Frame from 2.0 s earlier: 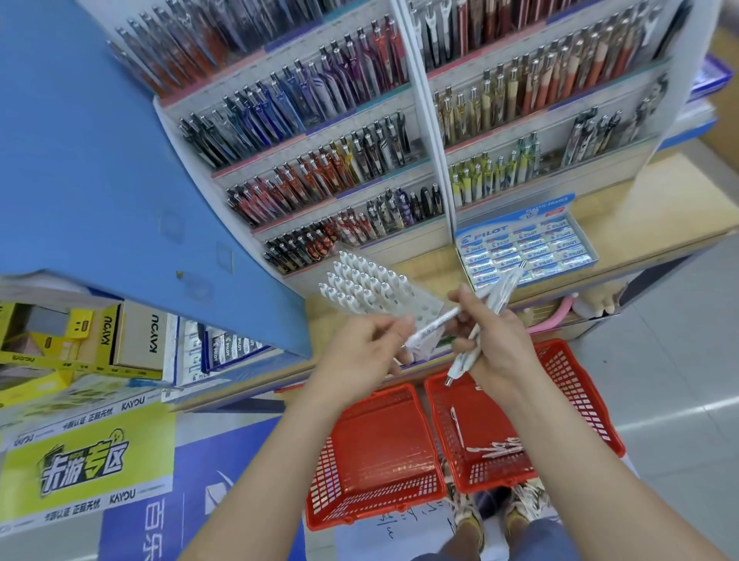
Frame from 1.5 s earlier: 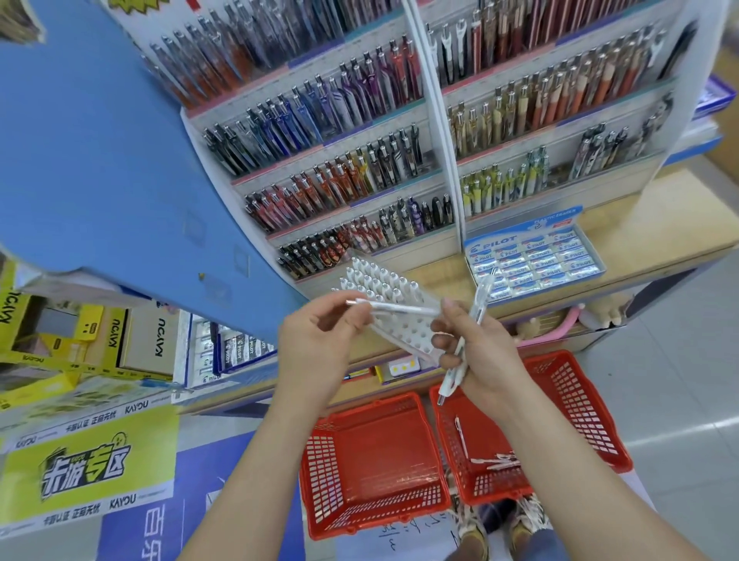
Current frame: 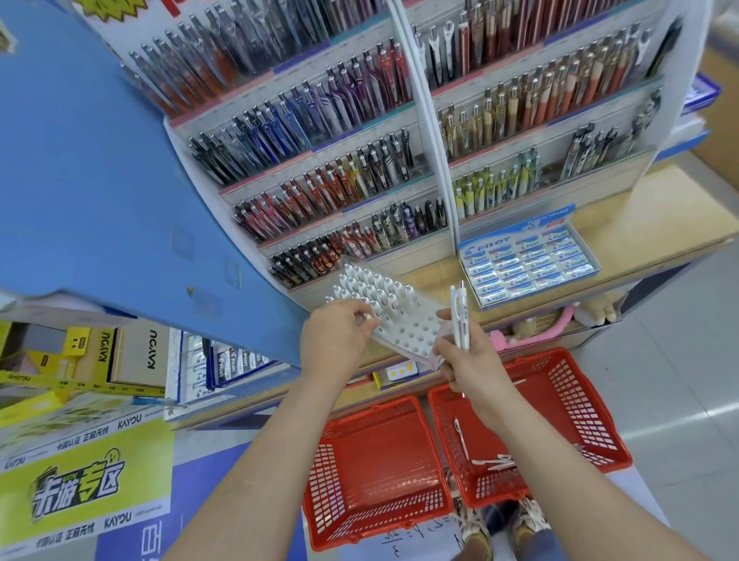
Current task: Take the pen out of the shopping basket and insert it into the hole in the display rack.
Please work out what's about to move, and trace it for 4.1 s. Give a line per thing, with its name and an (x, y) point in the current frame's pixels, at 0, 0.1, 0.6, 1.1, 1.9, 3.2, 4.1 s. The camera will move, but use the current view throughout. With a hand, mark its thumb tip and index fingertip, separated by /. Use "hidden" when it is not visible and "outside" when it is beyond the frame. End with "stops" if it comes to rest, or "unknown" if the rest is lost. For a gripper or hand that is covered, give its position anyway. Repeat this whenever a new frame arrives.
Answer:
white retractable pen: (457, 330) (455, 316) (465, 294) (476, 316) (389, 304) hidden hidden
white retractable pen: (464, 317) (463, 306) (479, 280) (508, 296) (516, 341) (476, 334) (388, 294)
left hand: (377, 313)/(373, 306) (376, 314)/(372, 299) (442, 291)/(440, 272) (461, 353)/(459, 346) (352, 291)/(352, 286) (442, 298)/(448, 306) (392, 283)/(392, 286)
right hand: (441, 345)/(432, 313) (443, 334)/(433, 304) (457, 286)/(439, 306) (490, 272)/(465, 283) (504, 320)/(486, 333) (486, 335)/(464, 350) (428, 335)/(434, 333)

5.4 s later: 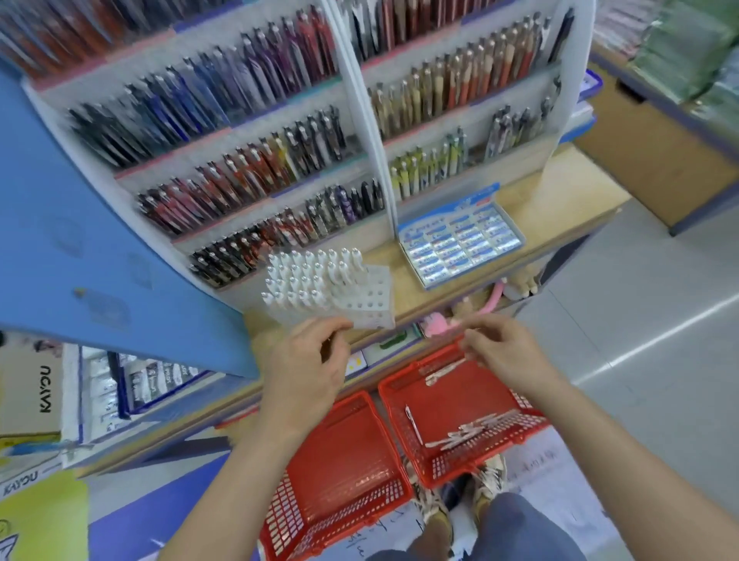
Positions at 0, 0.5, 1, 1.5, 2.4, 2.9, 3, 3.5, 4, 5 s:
white retractable pen: hidden hidden hidden (445, 405) (476, 389) (522, 346) (523, 338) (428, 340) (349, 303) (357, 260)
white retractable pen: hidden hidden hidden hidden (493, 396) (554, 381) (582, 396) (534, 356) (445, 329) (449, 321)
white retractable pen: hidden hidden hidden hidden hidden (547, 390) (574, 394) (525, 368) (439, 335) (457, 298)
white retractable pen: hidden hidden hidden hidden hidden (536, 366) (564, 358) (507, 303) (430, 273) (448, 259)
left hand: (339, 332)/(353, 324) (437, 416)/(442, 415) (457, 436)/(456, 425) (447, 410)/(443, 406) (476, 377)/(485, 388) (522, 333)/(538, 336) (526, 324)/(541, 328) (445, 323)/(450, 330) (295, 281)/(301, 280) (365, 255)/(356, 261)
right hand: (463, 334)/(456, 335) (520, 405)/(517, 399) (489, 418)/(479, 408) (482, 413)/(472, 399) (484, 383)/(479, 390) (523, 395)/(545, 400) (545, 378)/(554, 388) (485, 337)/(482, 344) (406, 299)/(408, 312) (431, 273)/(418, 274)

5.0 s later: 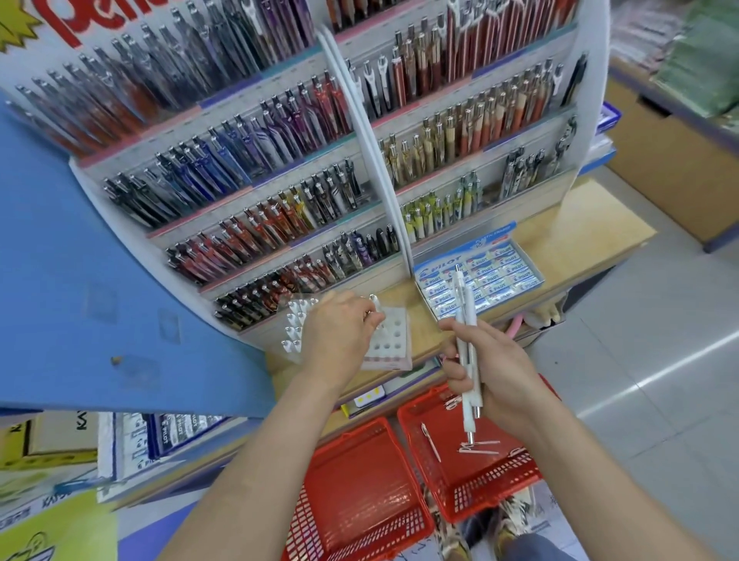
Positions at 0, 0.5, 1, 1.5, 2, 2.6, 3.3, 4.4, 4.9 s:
white retractable pen: (466, 376) (447, 351) (360, 336) (334, 332) (345, 333) hidden hidden hidden hidden
white retractable pen: (473, 353) (461, 326) (452, 351) (450, 364) (443, 346) (440, 335) (401, 329) (351, 332) (359, 330)
white retractable pen: (464, 312) (467, 302) (442, 305) (450, 326) (447, 329) (454, 316) (469, 292) (460, 324) (446, 330)
left hand: (382, 305)/(374, 309) (427, 374)/(430, 372) (320, 340)/(315, 332) (330, 322)/(329, 320) (352, 327)/(347, 328) (374, 321)/(371, 335) (359, 364)/(354, 347) (358, 319)/(356, 320) (364, 322)/(362, 321)
right hand: (447, 326)/(434, 327) (440, 304)/(439, 305) (420, 320)/(424, 331) (434, 332)/(419, 334) (434, 335)/(414, 335) (439, 313)/(422, 325) (461, 288)/(457, 318) (456, 338)/(438, 329) (449, 338)/(430, 343)

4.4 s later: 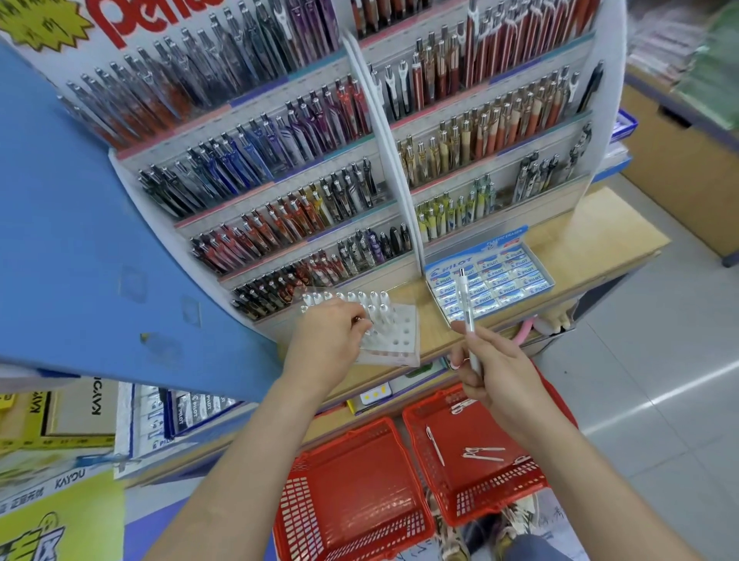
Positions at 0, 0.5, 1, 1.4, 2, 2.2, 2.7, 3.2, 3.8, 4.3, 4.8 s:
white retractable pen: (469, 322) (455, 326) (417, 343) (369, 310) (379, 321) (382, 320) (382, 321) (379, 324) hidden hidden hidden
left hand: (370, 312)/(367, 314) (375, 316)/(373, 316) (393, 313)/(395, 312) (338, 288)/(345, 288) (376, 304)/(373, 308) (380, 306)/(375, 311) (383, 311)/(377, 317) (389, 314)/(376, 317) (360, 335)/(366, 334) (465, 468)/(474, 464) (475, 463)/(482, 448)
right hand: (465, 335)/(447, 325) (458, 334)/(439, 338) (432, 343)/(415, 362) (435, 336)/(431, 340) (405, 344)/(411, 343) (407, 345)/(412, 343) (409, 345)/(413, 344) (409, 345)/(413, 343) (531, 406)/(520, 400) (563, 447)/(553, 440) (530, 443)/(523, 440)

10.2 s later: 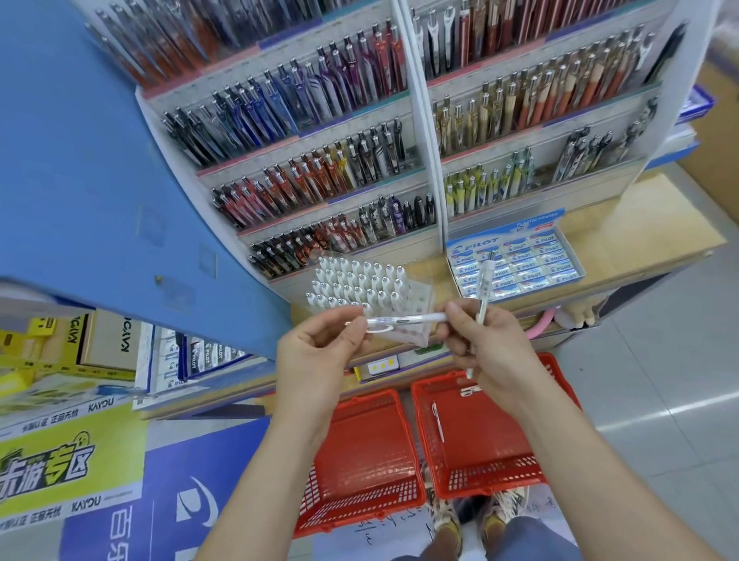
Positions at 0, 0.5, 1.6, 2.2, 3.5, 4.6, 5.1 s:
white retractable pen: (404, 320) (365, 306) (376, 310) hidden hidden hidden hidden
white retractable pen: (479, 318) (473, 325) (455, 327) (437, 324) (385, 308) hidden hidden
left hand: (362, 323)/(364, 310) (346, 290)/(350, 289) (387, 302)/(379, 302) (402, 286)/(409, 280) (388, 301)/(387, 299) (381, 365)/(394, 356) (450, 444)/(457, 437)
right hand: (445, 307)/(438, 314) (447, 324)/(442, 318) (437, 319)/(433, 314) (439, 314)/(417, 318) (422, 320)/(426, 317) (535, 392)/(533, 386) (544, 443)/(536, 424)

